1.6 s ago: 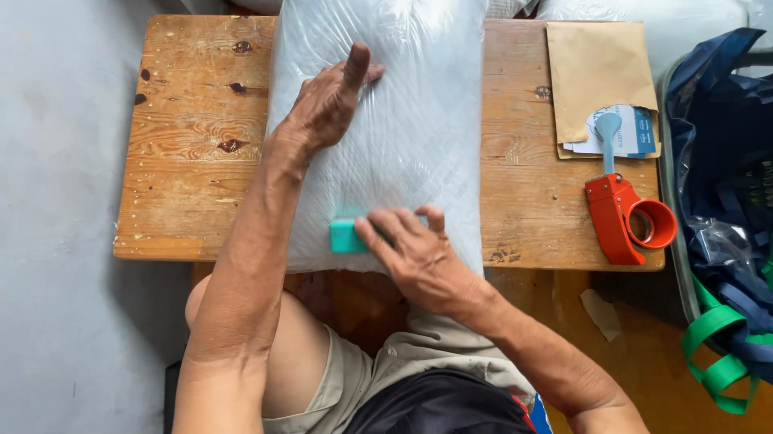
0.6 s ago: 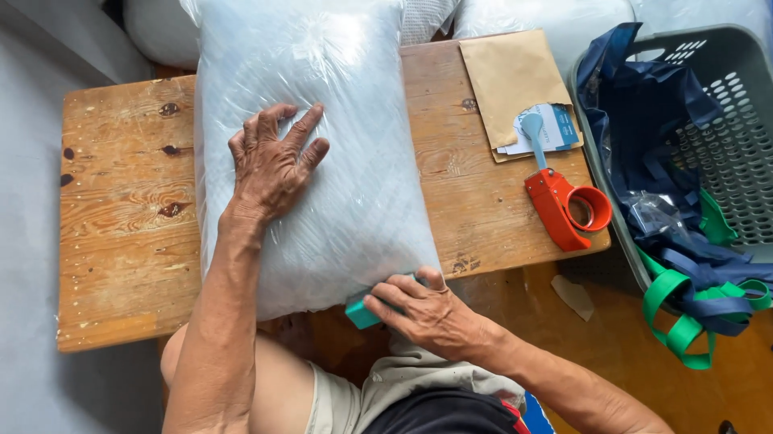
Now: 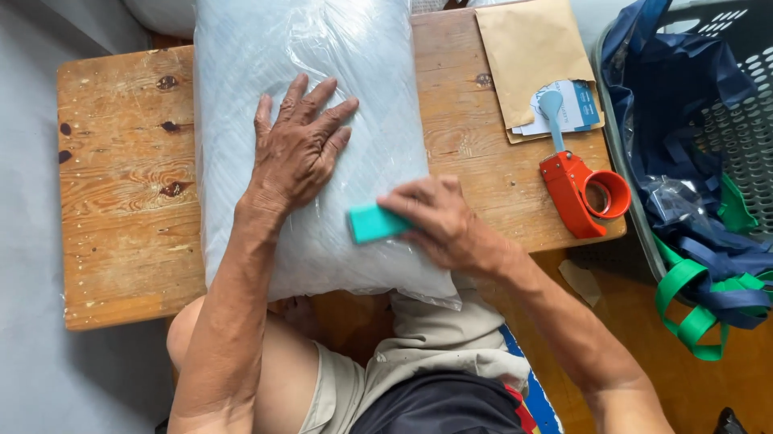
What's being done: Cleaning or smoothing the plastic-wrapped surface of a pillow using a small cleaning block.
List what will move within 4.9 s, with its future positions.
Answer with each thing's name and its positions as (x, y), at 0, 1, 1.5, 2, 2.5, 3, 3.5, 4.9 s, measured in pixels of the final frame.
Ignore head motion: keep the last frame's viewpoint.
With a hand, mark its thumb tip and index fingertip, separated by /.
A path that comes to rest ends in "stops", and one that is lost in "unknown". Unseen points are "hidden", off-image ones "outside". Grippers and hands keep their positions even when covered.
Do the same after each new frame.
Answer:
plastic-wrapped pillow: (314, 135) (322, 128) (340, 123) (336, 120) (340, 118) (328, 122) (329, 141) (313, 155)
teal cleaning brush block: (384, 221) (416, 252) (473, 132) (436, 239) (494, 193) (437, 230) (477, 137) (310, 315)
left hand: (348, 133)/(353, 105) (368, 146)/(374, 111) (395, 157)/(378, 103) (389, 155)/(370, 104) (390, 159)/(374, 103) (387, 158)/(371, 103) (332, 133)/(327, 78) (238, 148)/(215, 129)
right hand: (402, 231)/(380, 195) (431, 264)/(414, 228) (475, 158)/(480, 114) (443, 256)/(433, 220) (489, 224)/(495, 179) (445, 258)/(441, 207) (476, 156)/(488, 112) (328, 314)/(300, 310)

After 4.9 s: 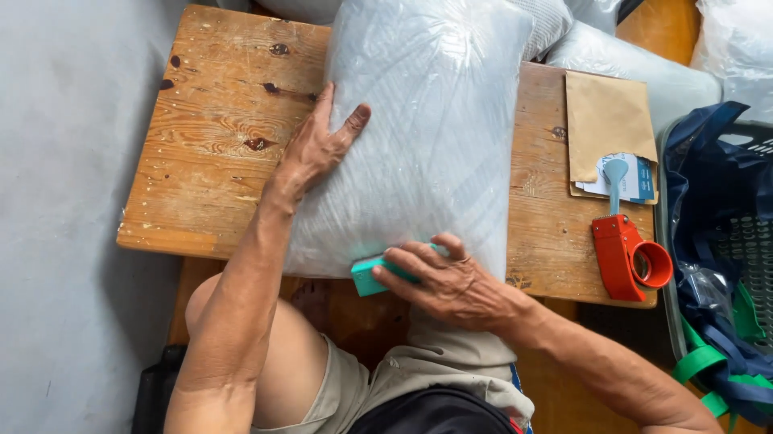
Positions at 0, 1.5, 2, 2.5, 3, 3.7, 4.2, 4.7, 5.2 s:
plastic-wrapped pillow: (413, 135) (414, 151) (423, 151) (426, 144) (434, 153) (442, 148) (430, 158) (422, 160) (428, 141)
teal cleaning brush block: (384, 271) (325, 181) (319, 186) (300, 335) (333, 324) (311, 340) (333, 325) (418, 130) (462, 260)
left hand: (364, 104)/(328, 87) (272, 81)/(341, 72) (255, 75)/(340, 66) (259, 75)/(356, 68) (264, 81)/(345, 81) (254, 85)/(342, 85) (280, 93)/(349, 92) (355, 98)/(357, 83) (401, 143)/(340, 101)
right hand: (401, 276)/(376, 264) (345, 207)/(316, 189) (341, 204)/(316, 190) (332, 332)/(324, 312) (369, 299)/(343, 283) (357, 340)/(337, 327) (379, 317)/(343, 287) (431, 143)/(422, 110) (468, 265)/(463, 252)

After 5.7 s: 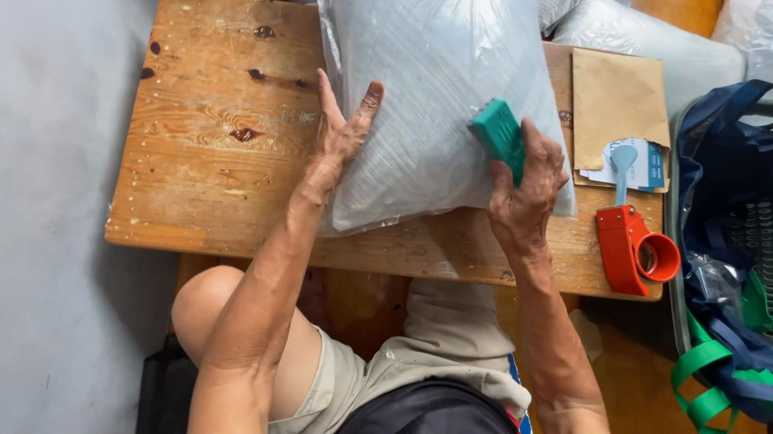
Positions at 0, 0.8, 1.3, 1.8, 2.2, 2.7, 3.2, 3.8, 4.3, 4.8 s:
plastic-wrapped pillow: (441, 84) (445, 98) (458, 93) (447, 96) (458, 86) (452, 89) (437, 101) (439, 102) (442, 102) (454, 102)
teal cleaning brush block: (501, 139) (381, 199) (357, 217) (560, 210) (407, 235) (519, 178) (580, 232) (491, 225) (553, 210) (478, 160)
left hand: (379, 89)/(314, 69) (328, 197)/(332, 199) (351, 210)/(352, 209) (350, 216)/(346, 216) (361, 219)/(354, 217) (374, 219)/(360, 219) (344, 218)/(321, 202) (449, 142)/(450, 93) (456, 145)/(456, 87) (432, 138)/(424, 63)
right hand: (496, 164)/(518, 123) (361, 217)/(391, 183) (349, 230)/(373, 201) (523, 209)/(562, 214) (405, 241)/(430, 224) (498, 194)/(530, 177) (572, 231)/(619, 221) (504, 230)/(498, 213) (551, 231)/(562, 192) (488, 159)/(476, 143)

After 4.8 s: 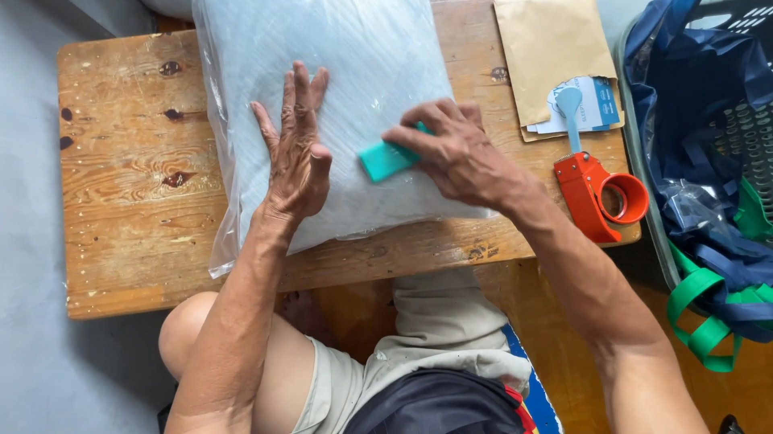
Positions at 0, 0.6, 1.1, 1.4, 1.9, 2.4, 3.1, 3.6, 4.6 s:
plastic-wrapped pillow: (336, 108) (334, 98) (343, 91) (338, 86) (354, 106) (345, 105) (331, 117) (320, 121) (332, 113)
teal cleaning brush block: (391, 157) (492, 151) (454, 165) (443, 228) (488, 141) (307, 297) (260, 249) (429, 180) (476, 195)
left hand: (320, 154)/(294, 74) (379, 172)/(338, 91) (381, 166)/(342, 87) (378, 163)/(340, 83) (328, 138)/(308, 69) (267, 150)/(239, 121) (136, 151)/(215, 139) (279, 185)/(265, 176) (281, 181)/(260, 182)
right hand: (403, 152)/(383, 139) (486, 187)/(489, 139) (461, 180)/(451, 151) (456, 240)/(441, 228) (464, 174)/(503, 122) (323, 303)/(304, 274) (281, 258)/(266, 231) (399, 195)/(432, 175) (466, 209)/(494, 183)

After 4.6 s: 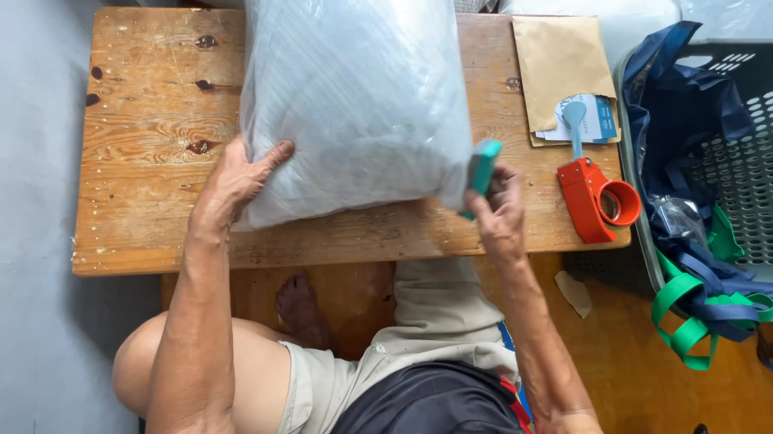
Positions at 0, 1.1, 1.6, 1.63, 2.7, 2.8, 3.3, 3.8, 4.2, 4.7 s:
plastic-wrapped pillow: (356, 90) (327, 90) (309, 92) (310, 93) (331, 87) (330, 87) (314, 94) (345, 75) (343, 79) (348, 90)
teal cleaning brush block: (481, 176) (256, 269) (463, 25) (452, 27) (253, 108) (236, 201) (439, 74) (330, 198) (431, 100) (426, 157)
left hand: (303, 145)/(279, 150) (163, 141)/(231, 95) (174, 150)/(228, 108) (162, 152)/(221, 105) (89, 151)/(160, 124) (53, 158)/(132, 124) (293, 134)/(272, 93) (268, 115)/(282, 88) (277, 104)/(285, 78) (268, 109)/(222, 73)
right hand: (471, 188)/(497, 167) (276, 271)/(255, 255) (455, 47)/(470, 14) (442, 54)/(455, 23) (275, 119)/(263, 90) (262, 206)/(233, 182) (431, 102)/(439, 65) (339, 215)/(333, 177) (421, 118)/(445, 93) (414, 186)/(433, 153)

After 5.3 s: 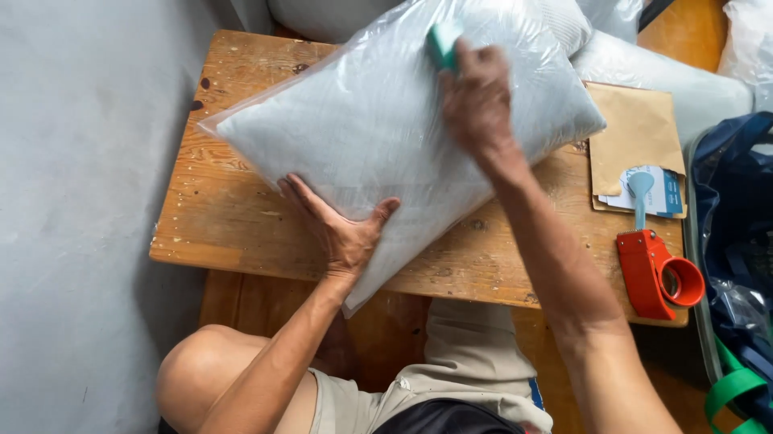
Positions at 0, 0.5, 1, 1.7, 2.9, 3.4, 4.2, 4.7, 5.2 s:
plastic-wrapped pillow: (411, 127) (396, 121) (384, 121) (401, 131) (414, 135) (408, 73) (453, 230) (445, 163) (434, 163)
teal cleaning brush block: (446, 46) outside (323, 34) (233, 194) (619, 77) (580, 141) (627, 196) (662, 236) (331, 274)
left hand: (398, 202)/(295, 175) (403, 210)/(302, 183) (408, 218)/(309, 181) (405, 211)/(319, 178) (270, 121)/(219, 156) (305, 108)/(275, 67) (316, 257)/(298, 169) (313, 166)/(296, 132) (323, 168)/(309, 136)
right hand: (456, 67)/(465, 36) (421, 16)/outside (344, 55)/(341, 42) (254, 198)/(244, 176) (605, 93)/(639, 62) (580, 147)/(590, 121) (647, 251)/(636, 228) (639, 224)/(647, 217) (358, 281)/(358, 257)

